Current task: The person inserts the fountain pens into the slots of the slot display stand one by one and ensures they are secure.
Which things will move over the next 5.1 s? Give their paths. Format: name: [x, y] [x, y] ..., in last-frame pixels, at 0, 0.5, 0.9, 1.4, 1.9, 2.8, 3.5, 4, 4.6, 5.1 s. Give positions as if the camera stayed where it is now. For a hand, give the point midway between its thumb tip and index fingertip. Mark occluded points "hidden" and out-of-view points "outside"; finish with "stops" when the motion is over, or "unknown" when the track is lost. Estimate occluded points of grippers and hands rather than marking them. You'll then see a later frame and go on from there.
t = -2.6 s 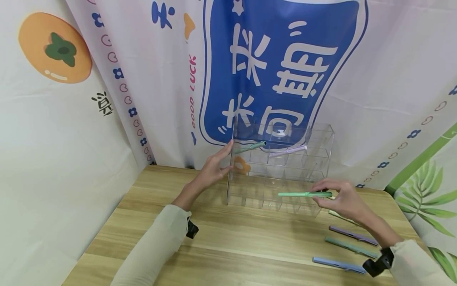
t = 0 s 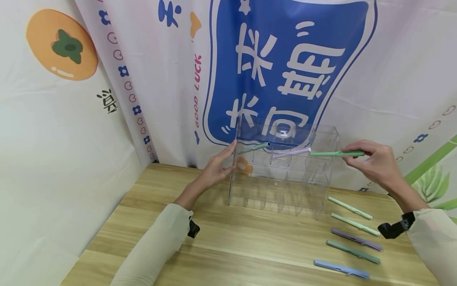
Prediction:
right hand: [337, 156] [333, 156] [331, 158] [328, 157] [327, 157] [350, 165] [352, 194] [345, 218] [339, 244] [339, 260]

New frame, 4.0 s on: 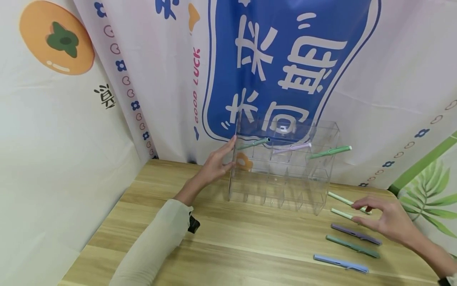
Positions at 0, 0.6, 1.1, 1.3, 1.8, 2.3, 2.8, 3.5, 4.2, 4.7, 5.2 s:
light blue fountain pen: [341, 264] [341, 264] [341, 264] [341, 264] [341, 263] [341, 264] [340, 263] [338, 254] [347, 230] [352, 215] [355, 204]
right hand: [345, 214] [339, 239] [339, 255] [338, 260] [337, 265] [336, 266] [335, 265] [336, 256] [346, 232] [352, 218] [355, 206]

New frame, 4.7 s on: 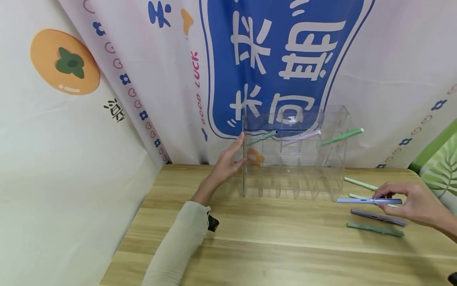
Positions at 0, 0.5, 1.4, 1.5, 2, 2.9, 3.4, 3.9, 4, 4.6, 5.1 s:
light blue fountain pen: [369, 201] [372, 189] [369, 170] [368, 168] [362, 161] [348, 159] [343, 161] [339, 163] stops
right hand: [371, 204] [372, 192] [370, 174] [369, 172] [363, 165] [346, 161] [339, 163] [336, 164] [336, 164] [336, 162] [348, 162]

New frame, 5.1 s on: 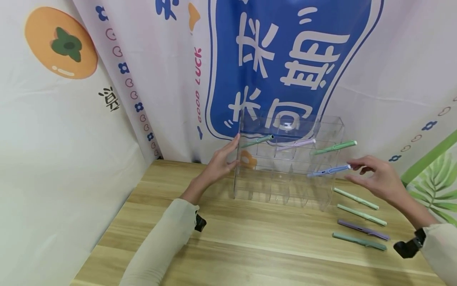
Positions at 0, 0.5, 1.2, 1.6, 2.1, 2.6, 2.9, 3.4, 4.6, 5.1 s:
gray-green fountain pen: [360, 241] [360, 241] [360, 241] [360, 241] [360, 241] [360, 241] [360, 241] [359, 242] [359, 243] [360, 231]
right hand: [340, 172] [352, 186] [354, 208] [355, 223] [356, 234] [358, 240] [359, 243] [359, 245] [359, 245] [360, 234]

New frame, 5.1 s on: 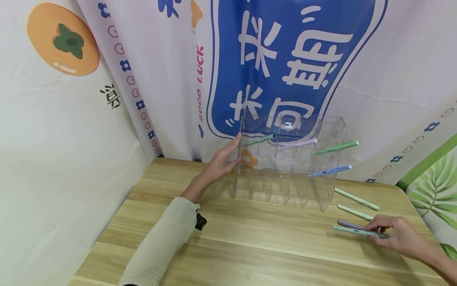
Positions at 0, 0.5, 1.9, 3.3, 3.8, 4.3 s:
gray-green fountain pen: [361, 232] [359, 221] [354, 193] [324, 171] [315, 165] [305, 164]
right hand: [361, 234] [359, 223] [356, 197] [325, 174] [314, 167] [303, 166]

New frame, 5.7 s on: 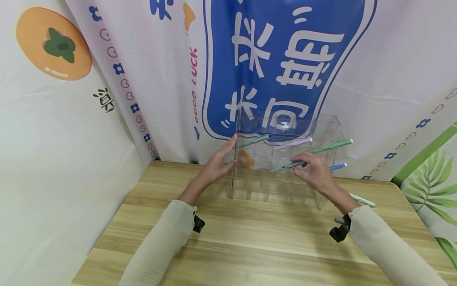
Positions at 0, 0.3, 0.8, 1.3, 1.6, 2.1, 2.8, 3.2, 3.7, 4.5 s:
right hand: [286, 164] [286, 165] [291, 165] [303, 165] [313, 171] [332, 188] [352, 211] [358, 220] [362, 230] [361, 233]

